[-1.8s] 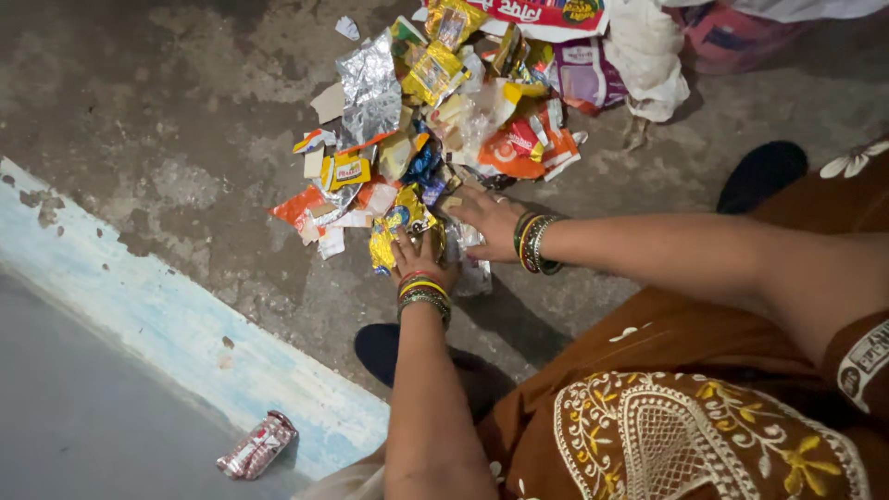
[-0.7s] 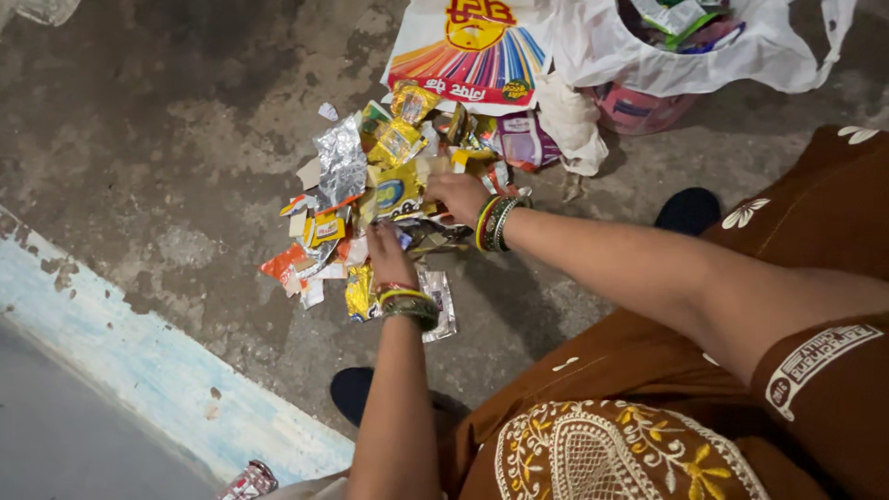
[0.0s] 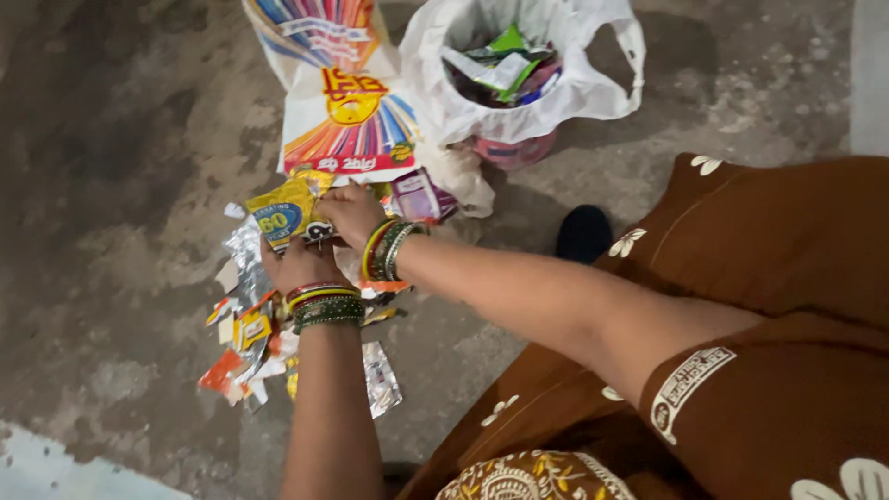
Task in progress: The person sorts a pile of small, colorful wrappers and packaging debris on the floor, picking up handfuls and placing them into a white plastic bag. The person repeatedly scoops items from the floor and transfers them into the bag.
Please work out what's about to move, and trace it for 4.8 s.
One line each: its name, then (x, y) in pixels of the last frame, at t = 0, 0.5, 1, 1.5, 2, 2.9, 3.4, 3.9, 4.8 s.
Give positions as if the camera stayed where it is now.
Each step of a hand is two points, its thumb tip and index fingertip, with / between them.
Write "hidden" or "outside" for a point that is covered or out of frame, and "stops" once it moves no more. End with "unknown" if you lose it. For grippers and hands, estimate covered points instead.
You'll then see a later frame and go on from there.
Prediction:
yellow wrapper with blue 60 logo: (288, 217) (323, 145) (451, 34) (513, 57) (514, 49) (520, 69) stops
left hand: (298, 235)/(268, 219) (338, 168)/(308, 148) (425, 86)/(404, 43) (479, 107)/(454, 58) (472, 102)/(447, 65) (365, 205)/(317, 170) (357, 326)/(307, 285) (358, 375)/(307, 343) (357, 390)/(315, 380)
right hand: (317, 207)/(318, 210) (362, 142)/(362, 137) (488, 40)/(486, 33) (466, 110)/(462, 86) (475, 105)/(472, 81) (332, 182)/(329, 101) (336, 319)/(303, 275) (348, 375)/(312, 337) (359, 389)/(327, 359)

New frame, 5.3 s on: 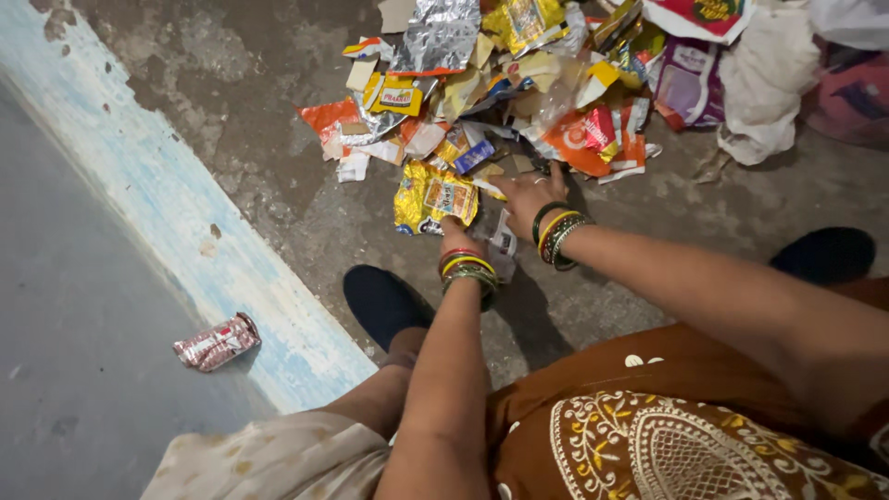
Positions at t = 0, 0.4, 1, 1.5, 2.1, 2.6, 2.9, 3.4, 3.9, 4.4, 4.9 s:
clear plastic wrapper with label: (500, 243) (506, 204) (505, 142) (563, 70) (664, 6) outside outside outside outside outside outside
large yellow noodle packet: (435, 199) (455, 191) (522, 230) stops
left hand: (479, 237)/(458, 220) (467, 201)/(469, 204) (463, 154)/(472, 157) (526, 71)/(532, 63) outside outside outside outside outside (855, 21)/outside (639, 79)/(589, 38)
right hand: (513, 221)/(491, 180) (514, 166)/(512, 153) (558, 97)/(551, 86) (658, 27)/(655, 7) outside outside outside outside outside outside (677, 110)/(722, 16)

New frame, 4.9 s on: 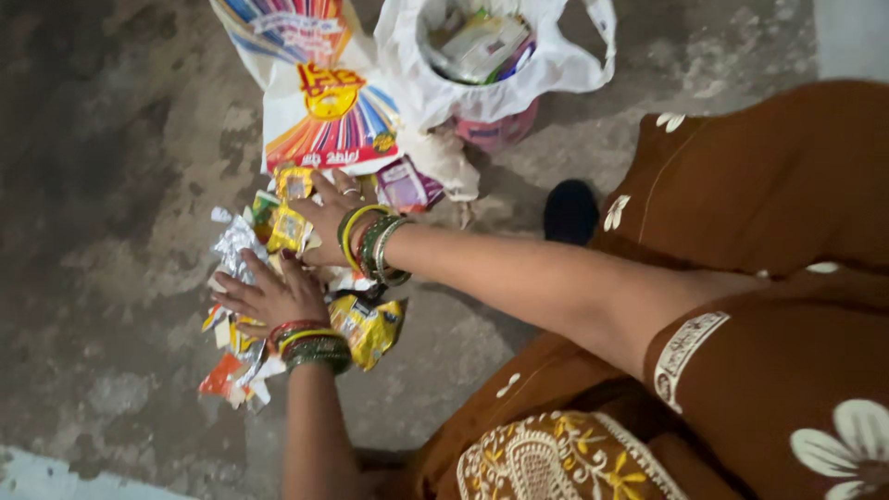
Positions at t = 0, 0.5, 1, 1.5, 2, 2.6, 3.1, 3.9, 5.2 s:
large yellow noodle packet: (368, 328) (368, 328) (368, 328) (365, 339) (335, 338) (260, 282) (272, 217) (410, 42) (494, 51)
left hand: (286, 255)/(244, 253) (317, 330)/(285, 338) (348, 350)/(311, 352) (341, 352)/(305, 357) (291, 359)/(300, 351) (217, 347)/(214, 313) (250, 281)/(227, 250) (414, 114)/(372, 81) (435, 157)/(375, 113)
right hand: (304, 265)/(290, 201) (332, 335)/(326, 288) (357, 359)/(362, 330) (366, 347)/(362, 337) (335, 337)/(324, 328) (304, 274)/(292, 265) (320, 215)/(311, 202) (436, 30)/(435, 34) (413, 45)/(416, 15)

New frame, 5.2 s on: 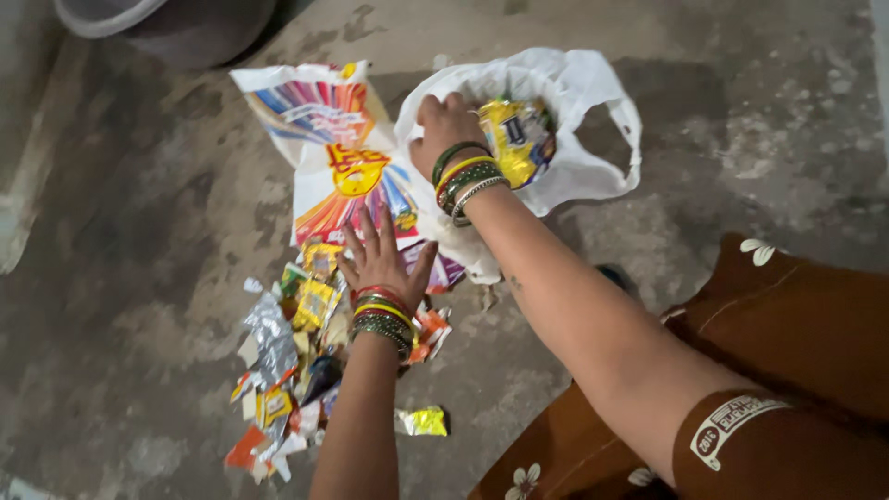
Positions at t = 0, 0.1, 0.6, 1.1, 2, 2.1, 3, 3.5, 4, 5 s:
orange and white wrapper piece: (297, 406) (297, 406) (297, 406) (297, 406) (324, 399) (328, 404) (287, 372) (284, 282) (289, 238) (460, 143)
left hand: (437, 246)/(381, 203) (415, 265)/(357, 225) (338, 399)/(294, 374) (296, 498)/(263, 494) (318, 416)/(319, 415) (320, 418)/(327, 422) (294, 391)/(270, 386) (287, 308)/(264, 296) (306, 265)/(275, 247) (486, 221)/(456, 157)
right hand: (420, 142)/(423, 116) (381, 167)/(383, 140) (351, 349)/(337, 331) (330, 405)/(327, 392) (341, 432)/(336, 415) (339, 426)/(339, 406) (309, 380)/(300, 360) (299, 293)/(298, 273) (308, 252)/(310, 233) (469, 146)/(470, 135)

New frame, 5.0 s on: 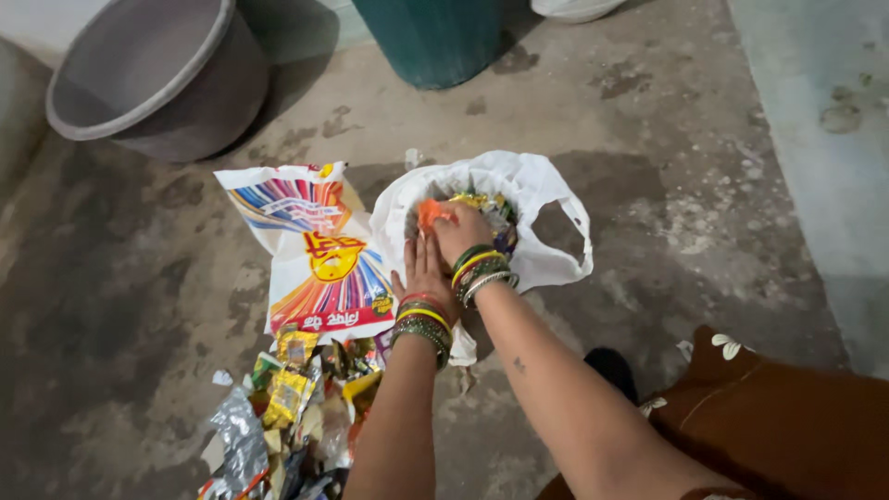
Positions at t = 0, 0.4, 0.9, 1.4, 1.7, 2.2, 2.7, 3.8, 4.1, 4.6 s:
orange and white wrapper piece: (432, 215) (449, 212) (477, 182) stops
lime-yellow and silver foil wrapper: (364, 498) (364, 498) (364, 498) (364, 498) (364, 498) (364, 498) (355, 460) (387, 470) (358, 436) (349, 285)
left hand: (455, 288)/(428, 229) (454, 287)/(432, 232) (439, 292)/(420, 248) (421, 420)/(386, 383) (371, 476)/(332, 447) (341, 477)/(313, 464) (363, 478)/(318, 478) (409, 471)/(393, 448) (370, 431)/(347, 420) (371, 306)/(343, 285)
right hand: (440, 220)/(441, 209) (443, 226)/(458, 204) (427, 216)/(426, 203) (360, 331)/(359, 321) (383, 408)/(374, 400) (390, 458)/(370, 444) (409, 467)/(388, 468) (436, 481)/(412, 464) (371, 434)/(373, 428) (368, 283)/(371, 277)

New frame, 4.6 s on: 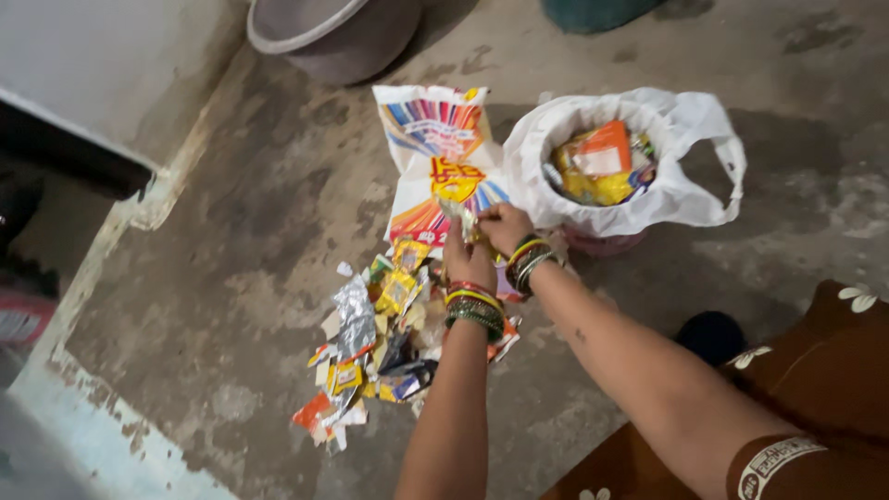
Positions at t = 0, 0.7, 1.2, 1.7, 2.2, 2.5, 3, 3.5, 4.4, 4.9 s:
lime-yellow and silver foil wrapper: (463, 219) (541, 178) (564, 173) (588, 168) (612, 163) stops
purple and white packet: (508, 285) (508, 285) (508, 285) (508, 285) (508, 285) (508, 285) (508, 285) (472, 236) (422, 255) (409, 262)
left hand: (478, 242)/(457, 220) (559, 233)/(550, 190) (585, 253)/(560, 197) (587, 256)/(559, 202) (510, 252)/(472, 204) (479, 278)/(438, 240) (484, 322)/(464, 285) (445, 287)/(413, 277) (414, 275)/(404, 272) (417, 281)/(422, 274)
right hand: (478, 225)/(480, 221) (552, 173)/(554, 169) (565, 202)/(577, 150) (557, 202)/(570, 178) (525, 183)/(537, 142) (481, 235)/(482, 205) (481, 312)/(483, 293) (463, 289)/(473, 254) (440, 319)/(424, 295) (456, 310)/(442, 287)

